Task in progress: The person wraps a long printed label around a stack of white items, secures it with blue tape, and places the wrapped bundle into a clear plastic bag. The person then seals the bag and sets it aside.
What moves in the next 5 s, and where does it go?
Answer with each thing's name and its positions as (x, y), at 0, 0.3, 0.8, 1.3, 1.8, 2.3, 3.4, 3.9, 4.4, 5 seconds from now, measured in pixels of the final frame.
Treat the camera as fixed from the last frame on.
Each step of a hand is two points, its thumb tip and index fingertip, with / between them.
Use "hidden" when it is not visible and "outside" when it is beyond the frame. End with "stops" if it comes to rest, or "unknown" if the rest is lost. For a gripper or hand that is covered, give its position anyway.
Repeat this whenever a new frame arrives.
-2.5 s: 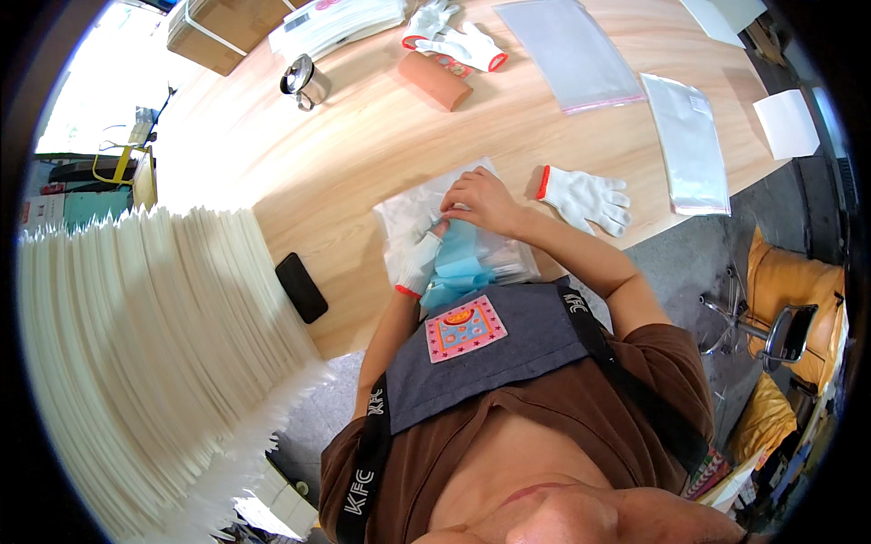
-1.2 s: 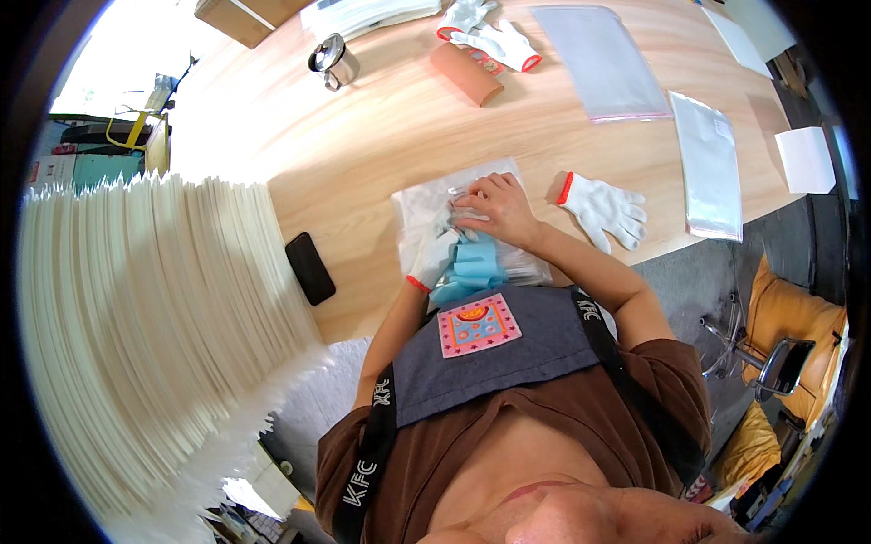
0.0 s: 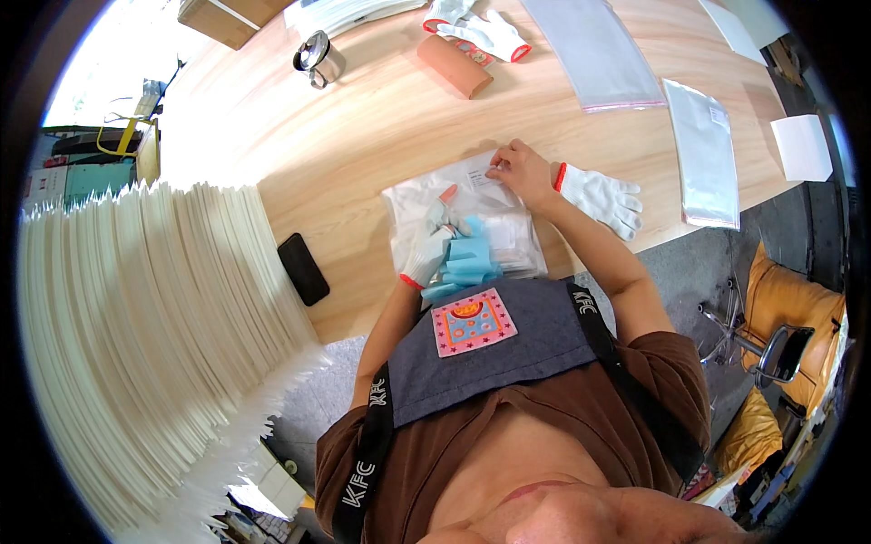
long blue backing strip: (464, 262) (464, 262) (464, 262) (464, 261) (457, 252) (461, 267) (465, 271) (438, 268) (446, 254) (549, 185)
bunch of labeled clear plastic bags: (474, 224) (474, 224) (473, 224) (482, 248) (476, 252) (477, 233) (481, 243) (471, 254) (472, 252) (450, 226)
left hand: (453, 233)/(455, 191) (452, 232)/(456, 191) (454, 230)/(455, 194) (436, 240)/(449, 202) (445, 201)/(453, 186) (460, 238)/(477, 219) (470, 241)/(479, 218) (436, 238)/(439, 216) (415, 217)/(420, 204) (354, 191)/(393, 185)
right hand: (492, 176)/(497, 166) (493, 184)/(496, 162) (496, 169)/(497, 169) (506, 223)/(502, 219) (480, 253)/(469, 223) (495, 177)/(497, 148) (498, 199)/(493, 191) (490, 276)/(449, 280) (473, 247)/(469, 239) (599, 130)/(579, 125)

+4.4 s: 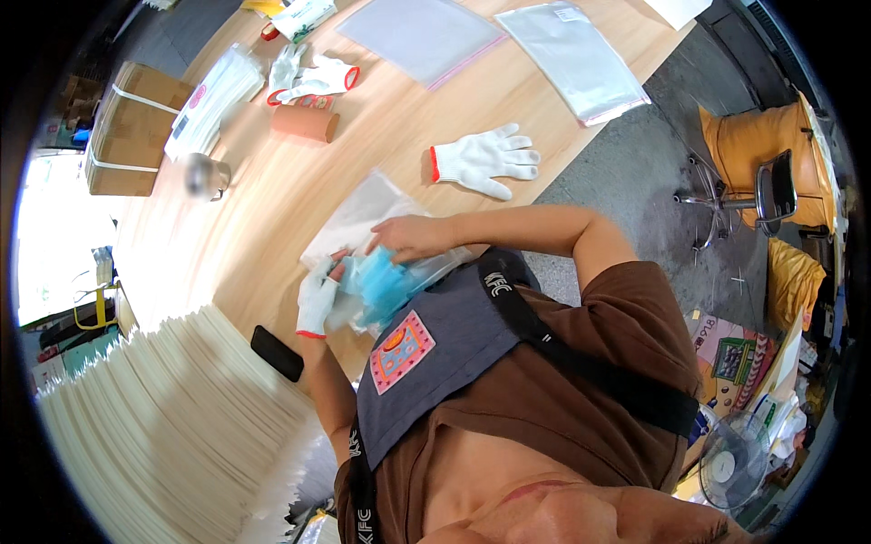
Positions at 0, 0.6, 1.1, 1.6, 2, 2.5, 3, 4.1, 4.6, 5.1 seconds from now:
long blue backing strip: (380, 283) (414, 178) (419, 228) (433, 74) (440, 100) (429, 220) (444, 103) (398, 106) stops
bunch of labeled clear plastic bags: (401, 269) (374, 257) (366, 253) (374, 250) (376, 250) (368, 250) (378, 247) stops
left hand: (339, 266)/(341, 252) (280, 270)/(311, 248) (327, 268)/(329, 262) (316, 274)/(322, 251) (320, 273)/(322, 254) (322, 272)/(323, 255) (326, 273)/(326, 257) (327, 274)/(324, 257) (299, 268)/(319, 251) (346, 277)/(342, 269)
right hand: (395, 265)/(390, 260) (424, 103)/(410, 109) (427, 271)/(408, 286) (460, 16)/(443, 14) (480, 63)/(463, 50) (417, 235)/(385, 245) (417, 96)/(407, 77) (456, 269)/(398, 270) (397, 207)/(373, 193) (400, 206)/(377, 177)

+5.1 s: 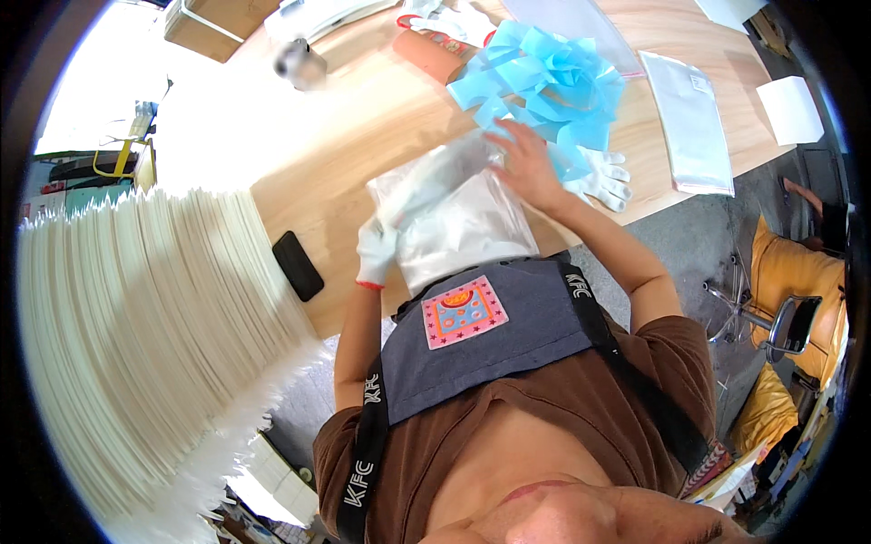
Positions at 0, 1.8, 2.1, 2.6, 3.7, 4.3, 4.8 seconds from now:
long blue backing strip: (542, 84) (519, 99) (514, 118) (495, 104) hidden hidden hidden
bunch of labeled clear plastic bags: (449, 207) (451, 205) (454, 212) (455, 207) (404, 250) (376, 266) (431, 230)
left hand: (404, 218)/(402, 209) (405, 221)/(396, 202) (407, 224)/(400, 205) (408, 217)/(402, 199) (376, 242)/(364, 228) (375, 248)/(365, 235) (391, 231)/(382, 213)
right hand: (492, 177)/(487, 140) (522, 115)/(512, 73) (520, 117)/(502, 57) (513, 89)/(499, 72) (595, 247)/(594, 245) (565, 240)/(568, 239) (574, 277)/(574, 271)

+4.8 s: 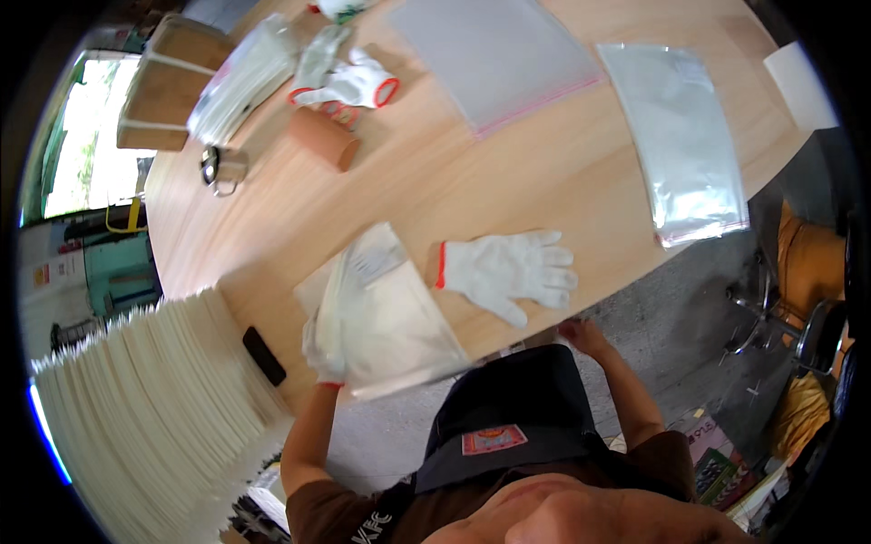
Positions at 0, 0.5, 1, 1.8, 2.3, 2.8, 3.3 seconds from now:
bunch of labeled clear plastic bags: (381, 310) (395, 301) (382, 300) (684, 125) (661, 135) (682, 125) (682, 125)
left hand: (333, 325)/(321, 308) (334, 297)/(327, 282) (319, 297)/(323, 282) (328, 307)/(323, 294) (342, 311)/(329, 294) (367, 394)/(357, 395) (387, 380)/(386, 370)
right hand: (558, 329)/(560, 321) (403, 274)/(413, 217) (392, 287)/(396, 278) (711, 91)/(701, 97) (689, 102)/(695, 94) (542, 139)/(530, 115) (517, 91)/(486, 78)

